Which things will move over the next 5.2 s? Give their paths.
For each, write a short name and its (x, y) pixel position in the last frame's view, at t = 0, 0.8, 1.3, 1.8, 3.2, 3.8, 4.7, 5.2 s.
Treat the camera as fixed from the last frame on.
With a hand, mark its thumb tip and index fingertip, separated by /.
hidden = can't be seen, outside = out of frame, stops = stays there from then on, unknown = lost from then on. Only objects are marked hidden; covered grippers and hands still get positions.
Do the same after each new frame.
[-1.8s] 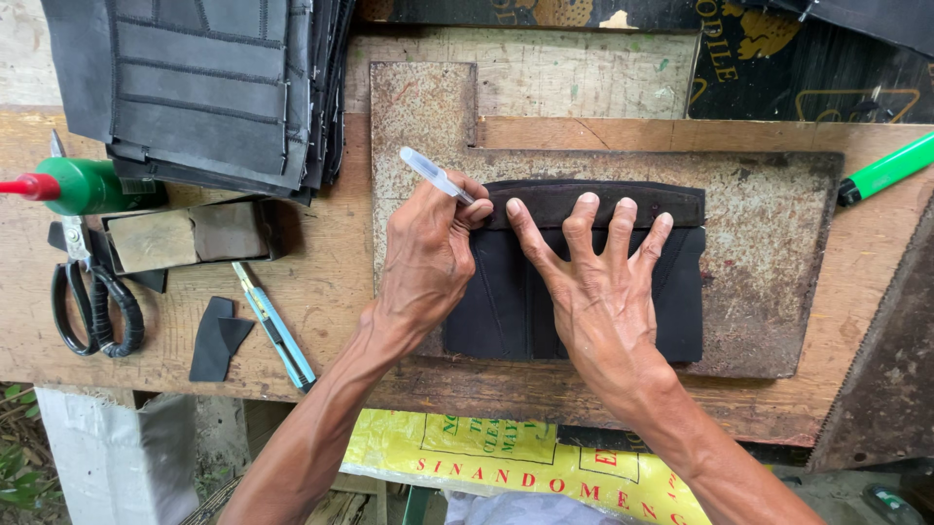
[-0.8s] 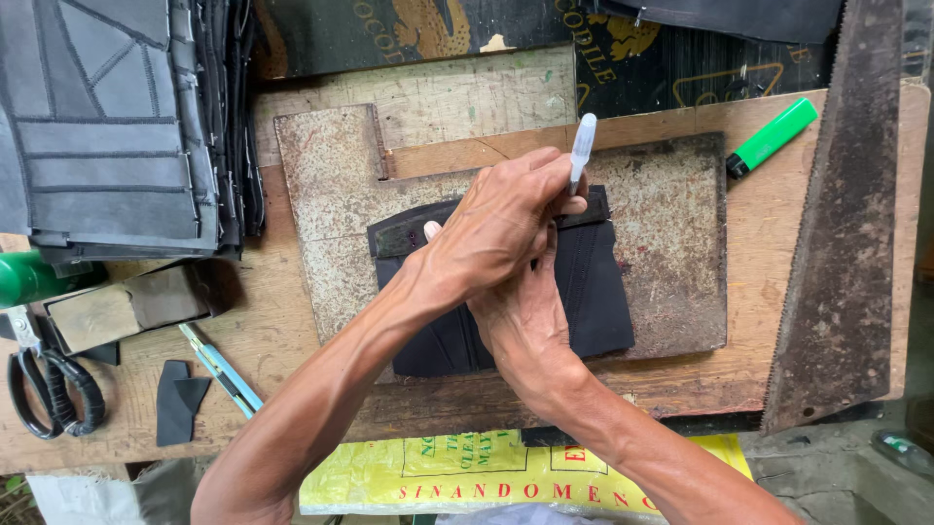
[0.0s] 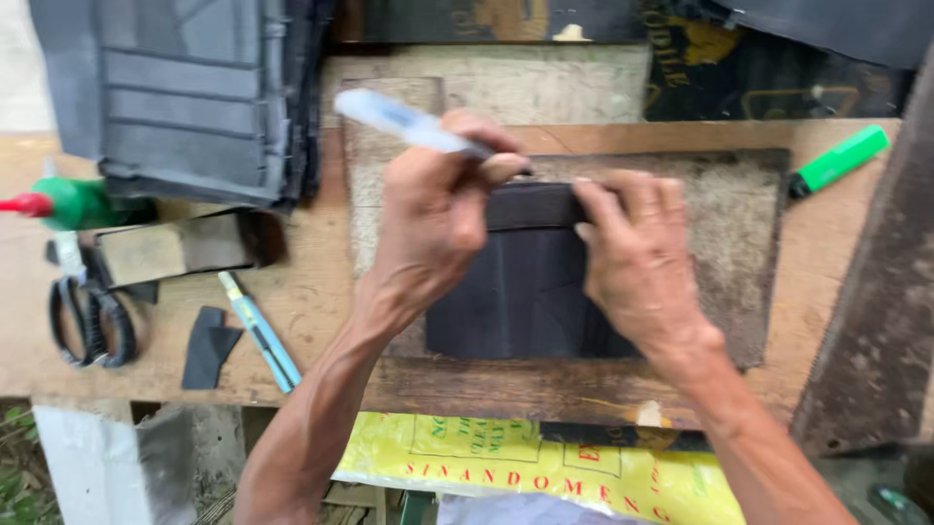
clear ballpoint pen: (430, 134) (386, 222) (424, 244) (380, 212) (577, 208) (547, 245) (565, 206) (573, 208)
dark curved template strip: (547, 206) (672, 134) (669, 129) (671, 137) (679, 138) (686, 136) (676, 138) (676, 134)
left hand: (492, 173)/(500, 169) (438, 223)/(440, 223) (459, 232)/(457, 230) (435, 215)/(443, 216) (606, 225)/(612, 221) (529, 231)/(561, 208) (610, 223)/(612, 224) (619, 224)/(615, 222)
right hand: (592, 230)/(582, 189) (693, 209)/(733, 199) (690, 201)/(730, 193) (692, 201)/(729, 189) (688, 199)/(727, 186) (694, 199)/(733, 182) (687, 201)/(724, 184) (688, 199)/(723, 184)

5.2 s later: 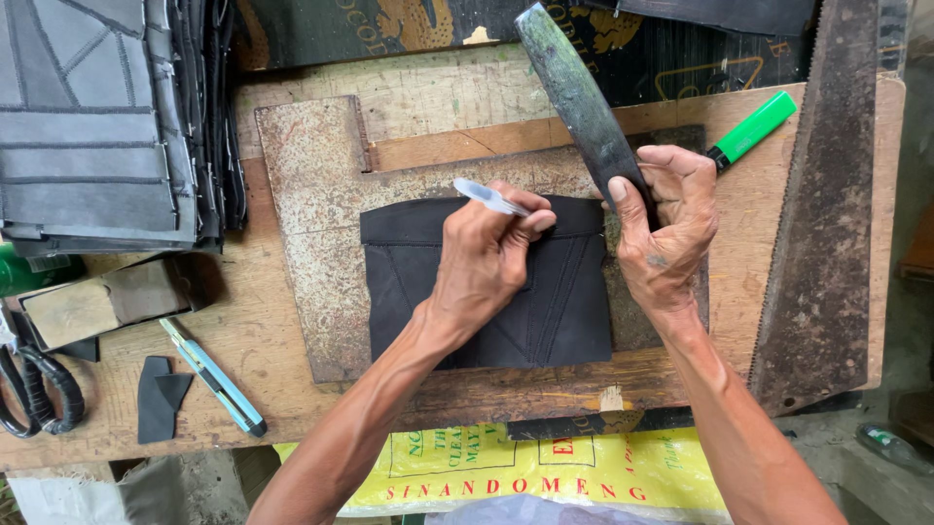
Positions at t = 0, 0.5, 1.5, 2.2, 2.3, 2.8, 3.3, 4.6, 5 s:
clear ballpoint pen: (501, 203) (577, 247) outside outside outside outside (149, 209) (383, 186) (375, 185)
dark curved template strip: (587, 115) (571, 128) (610, 112) (567, 90) (529, 172) (532, 216) (575, 178) (454, 217) (458, 218)
black patchwork leather panel: (487, 283) (480, 303) outside outside stops
black patchwork leather panel: (73, 90) (73, 90) (73, 90) (73, 90) (73, 90) (21, 106) (365, 257) (462, 287) (459, 289)
left hand: (548, 213)/(544, 211) (547, 255)/(565, 239) outside outside outside outside (234, 236)/(229, 217) (389, 224)/(382, 207) (390, 227)/(386, 215)
right hand: (617, 178)/(647, 159) (605, 194)/(635, 167) (629, 168)/(659, 140) (627, 145)/(645, 98) (581, 212)/(593, 176) (570, 256)/(586, 223) (646, 222)/(664, 192) (593, 197)/(564, 188) (589, 200)/(562, 193)

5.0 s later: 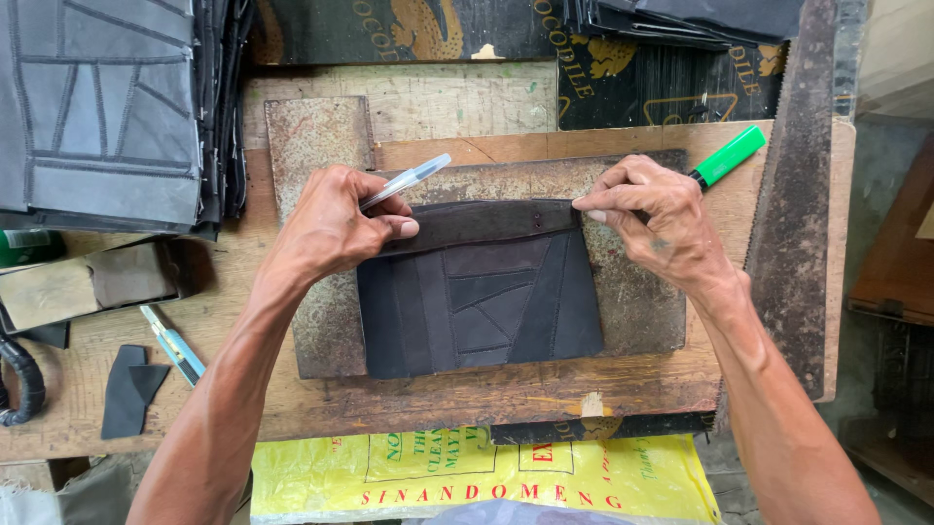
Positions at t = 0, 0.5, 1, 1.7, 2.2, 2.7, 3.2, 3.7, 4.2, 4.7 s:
left hand: (408, 227)/(404, 216) (410, 229)/(403, 216) (412, 224)/(406, 213) (379, 231)/(380, 214) (367, 224)/(385, 212) stops
right hand: (602, 214)/(580, 206) (592, 217)/(580, 205) (575, 215)/(586, 209) (581, 216)/(589, 207) (581, 218)/(589, 209) (581, 217)/(587, 206) (583, 217)/(587, 206) (606, 218)/(588, 209) stops

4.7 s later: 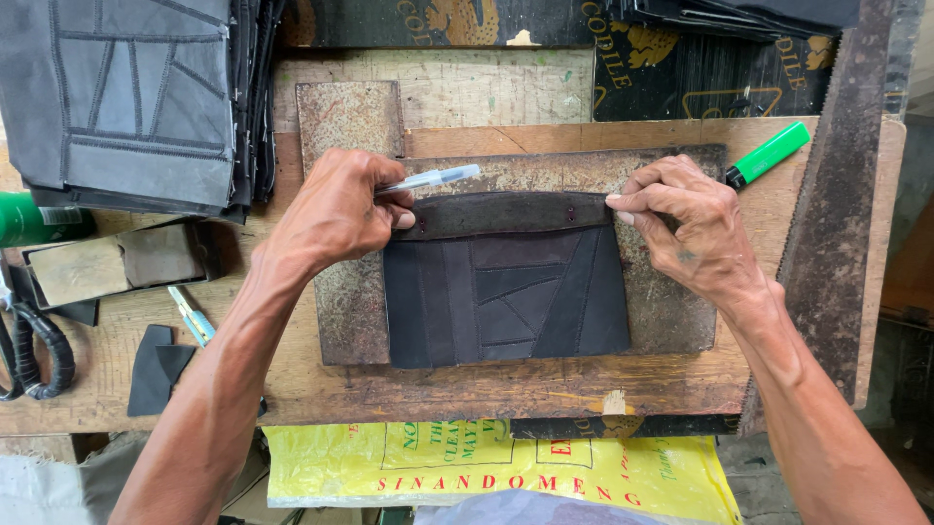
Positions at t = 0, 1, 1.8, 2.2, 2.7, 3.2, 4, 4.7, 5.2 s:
left hand: (384, 208)/(401, 204) (392, 206)/(391, 208) (380, 205)/(394, 208) (396, 214)/(399, 205) (399, 217)/(404, 202) (394, 210)/(407, 202) (391, 215)/(405, 201) (395, 219)/(402, 216) (411, 224)/(390, 201)
right hand: (629, 217)/(617, 204) (605, 208)/(617, 198) (601, 206)/(599, 194) (602, 209)/(600, 195) (618, 218)/(559, 208) (561, 274)/(541, 213) (544, 273)/(523, 208) (532, 279)/(489, 216) (526, 282)/(491, 218)

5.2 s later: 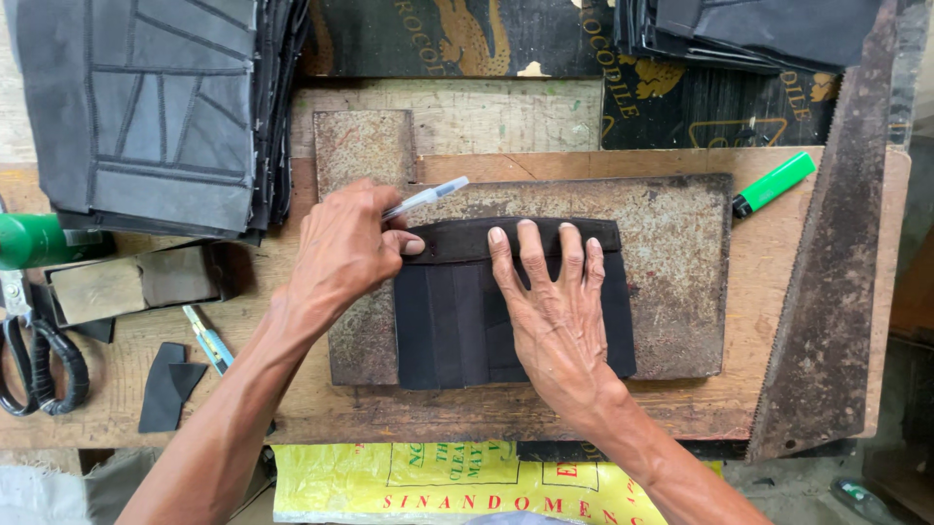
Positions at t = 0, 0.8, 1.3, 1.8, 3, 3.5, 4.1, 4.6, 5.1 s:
clear ballpoint pen: (417, 200) (616, 145) (683, 191) (690, 201) (612, 170) (624, 153) (671, 179) (599, 163) (383, 172)
left hand: (418, 239)/(397, 216) (645, 196)/(634, 200) (654, 226)/(657, 216) (663, 223)/(660, 211) (598, 200)/(590, 189) (640, 200)/(630, 193) (652, 213)/(636, 207) (613, 195)/(603, 189) (431, 191)/(434, 196)
right hand: (531, 298)/(496, 235) (521, 308)/(484, 250) (511, 287)/(483, 233) (506, 280)/(496, 228) (513, 300)/(483, 250) (518, 304)/(488, 250) (511, 292)/(489, 238) (510, 303)/(488, 248) (526, 295)/(469, 241)

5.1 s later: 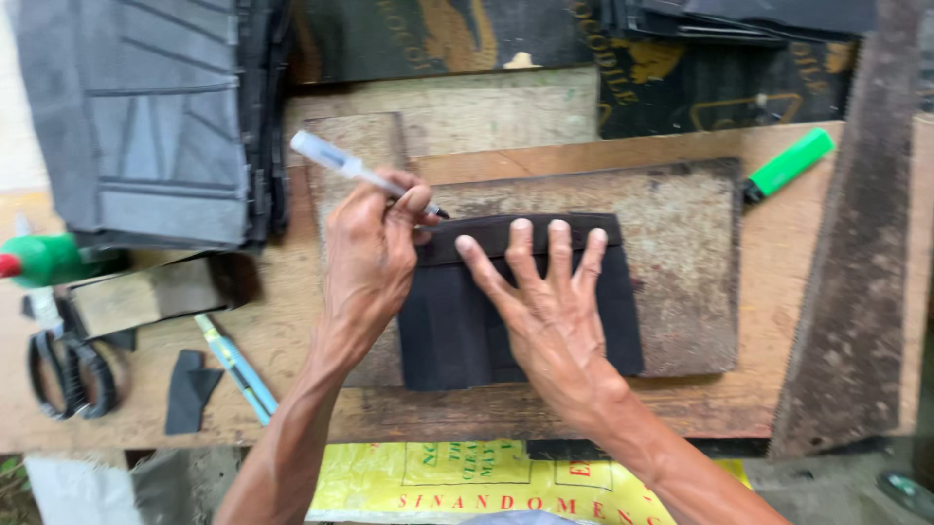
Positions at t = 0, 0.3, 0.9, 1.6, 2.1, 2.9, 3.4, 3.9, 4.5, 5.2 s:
clear ballpoint pen: (368, 175) (304, 230) (306, 236) (403, 220) (519, 158) (311, 233) (433, 204) (311, 239) (340, 274) (337, 267)
left hand: (418, 192)/(423, 197) (352, 228)/(365, 229) (353, 233)/(363, 231) (421, 227)/(414, 217) (536, 190)/(529, 181) (355, 230)/(357, 229) (442, 220)/(428, 212) (363, 229)/(373, 225) (361, 263)/(363, 252) (370, 262)/(368, 256)
right hand: (525, 294)/(462, 241) (519, 297)/(454, 245) (512, 295)/(440, 250) (516, 299)/(447, 251) (511, 306)/(462, 260) (515, 297)/(441, 251) (516, 299)/(450, 253) (515, 297)/(442, 250) (508, 298)/(437, 253) (516, 295)/(439, 250)

